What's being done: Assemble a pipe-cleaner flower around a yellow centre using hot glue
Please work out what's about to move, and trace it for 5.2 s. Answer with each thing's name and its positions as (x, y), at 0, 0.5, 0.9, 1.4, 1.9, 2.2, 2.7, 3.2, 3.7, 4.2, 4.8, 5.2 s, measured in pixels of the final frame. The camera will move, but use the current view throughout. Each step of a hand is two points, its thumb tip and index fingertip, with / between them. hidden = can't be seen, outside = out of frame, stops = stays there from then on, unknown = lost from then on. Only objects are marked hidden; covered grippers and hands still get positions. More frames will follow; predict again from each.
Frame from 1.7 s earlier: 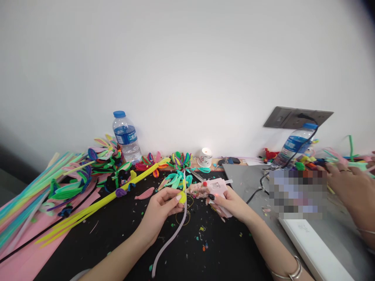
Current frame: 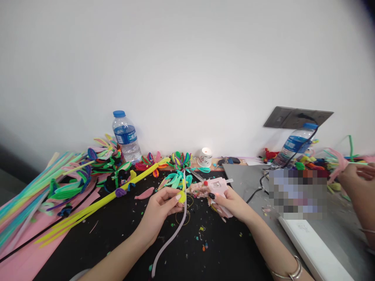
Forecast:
yellow pipe-cleaner coil: (182, 197) (181, 196) (180, 195) (183, 198) (183, 199) (183, 199) (184, 200) (184, 200) (184, 202) (191, 213) (190, 213) (187, 207)
pink hot glue gun: (215, 189) (215, 190) (215, 190) (215, 189) (217, 187) (219, 186) (218, 187) (228, 176) (236, 173) (238, 181) stops
left hand: (181, 195)/(181, 194) (180, 194)/(179, 193) (179, 193)/(178, 192) (182, 196)/(182, 195) (182, 196)/(182, 196) (182, 196)/(182, 196) (183, 197)/(182, 196) (182, 197)/(182, 196) (185, 198)/(183, 198) (192, 210)/(190, 210) (192, 210)/(190, 209) (188, 204)/(187, 203)
right hand: (211, 195)/(212, 201) (211, 196)/(213, 204) (212, 197)/(213, 205) (212, 196)/(212, 203) (213, 194)/(213, 197) (214, 192)/(215, 196) (213, 193)/(214, 195) (220, 180)/(219, 186) (238, 181)/(242, 176) (215, 187)/(212, 186) (203, 200)/(202, 206) (202, 202)/(199, 206)

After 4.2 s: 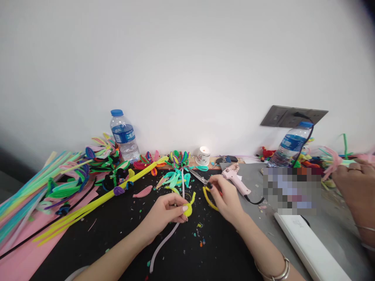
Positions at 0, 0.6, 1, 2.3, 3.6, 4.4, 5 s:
yellow pipe-cleaner coil: (188, 210) (187, 210) (185, 204) (181, 199) (183, 199) stops
left hand: (189, 207)/(188, 206) (189, 206)/(187, 206) (185, 201)/(184, 200) (182, 195)/(181, 194) (182, 198)/(179, 193) (186, 203)/(183, 195) (184, 204)/(186, 195)
right hand: (212, 184)/(209, 184) (200, 197)/(200, 203) (199, 199)/(197, 203) (187, 205)/(186, 209) (187, 204)/(188, 209) (192, 199)/(192, 206) (192, 201)/(193, 208)

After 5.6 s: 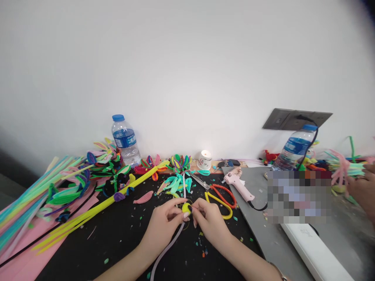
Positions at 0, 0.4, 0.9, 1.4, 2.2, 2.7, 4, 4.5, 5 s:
pink hot glue gun: (237, 182) (237, 182) (237, 182) (237, 182) (237, 182) (237, 182) (237, 182) (235, 179) (235, 172)
left hand: (187, 213)/(188, 202) (188, 214)/(188, 202) (187, 210)/(187, 204) (186, 208)/(185, 202) (186, 209)/(186, 205) (190, 212)/(189, 209) (189, 211)/(189, 208) (184, 203)/(183, 201) (183, 203)/(182, 199)
right hand: (193, 208)/(193, 218) (191, 206)/(194, 213) (191, 208)/(193, 216) (192, 207)/(195, 216) (192, 207)/(195, 217) (196, 205)/(200, 216) (206, 194)/(204, 197) (234, 185)/(242, 183) (235, 179)/(240, 172)

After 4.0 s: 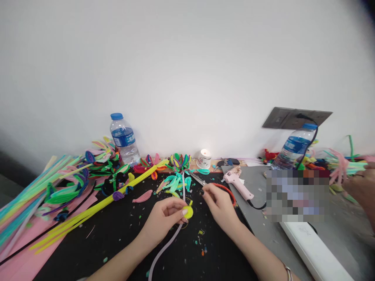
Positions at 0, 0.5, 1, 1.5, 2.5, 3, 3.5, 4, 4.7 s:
yellow pipe-cleaner coil: (188, 212) (183, 204) (182, 203) (180, 200) (181, 202) stops
pink hot glue gun: (237, 180) (234, 178) (234, 171) (210, 177) (214, 194) (214, 194) (215, 193) (215, 193) (219, 176)
left hand: (188, 210)/(188, 207) (183, 202)/(182, 200) (182, 202)/(181, 198) stops
right hand: (205, 193)/(203, 196) (233, 184)/(241, 182) (234, 178)/(239, 171) (213, 190)/(209, 174) (212, 197)/(207, 207) (212, 197)/(208, 207) (211, 196)/(208, 207) (214, 195)/(209, 205) (221, 183)/(222, 175)

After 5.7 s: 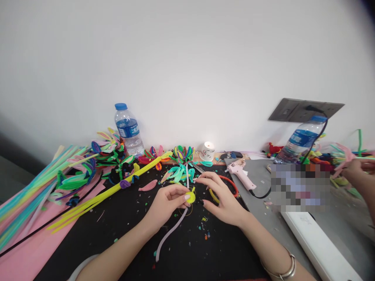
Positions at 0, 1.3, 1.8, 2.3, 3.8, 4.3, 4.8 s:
yellow pipe-cleaner coil: (190, 197) (189, 193) stops
left hand: (191, 195)/(190, 193) (189, 192)/(188, 189) (189, 191)/(186, 187) (189, 191)/(185, 187) (190, 193)/(184, 186) (191, 195)/(185, 188) (191, 196)/(186, 189)
right hand: (204, 200)/(195, 182) (202, 207)/(193, 190) (201, 207)/(192, 190) (200, 209)/(190, 189) (199, 206)/(190, 189) (198, 205)/(189, 189) (196, 201)/(189, 190)

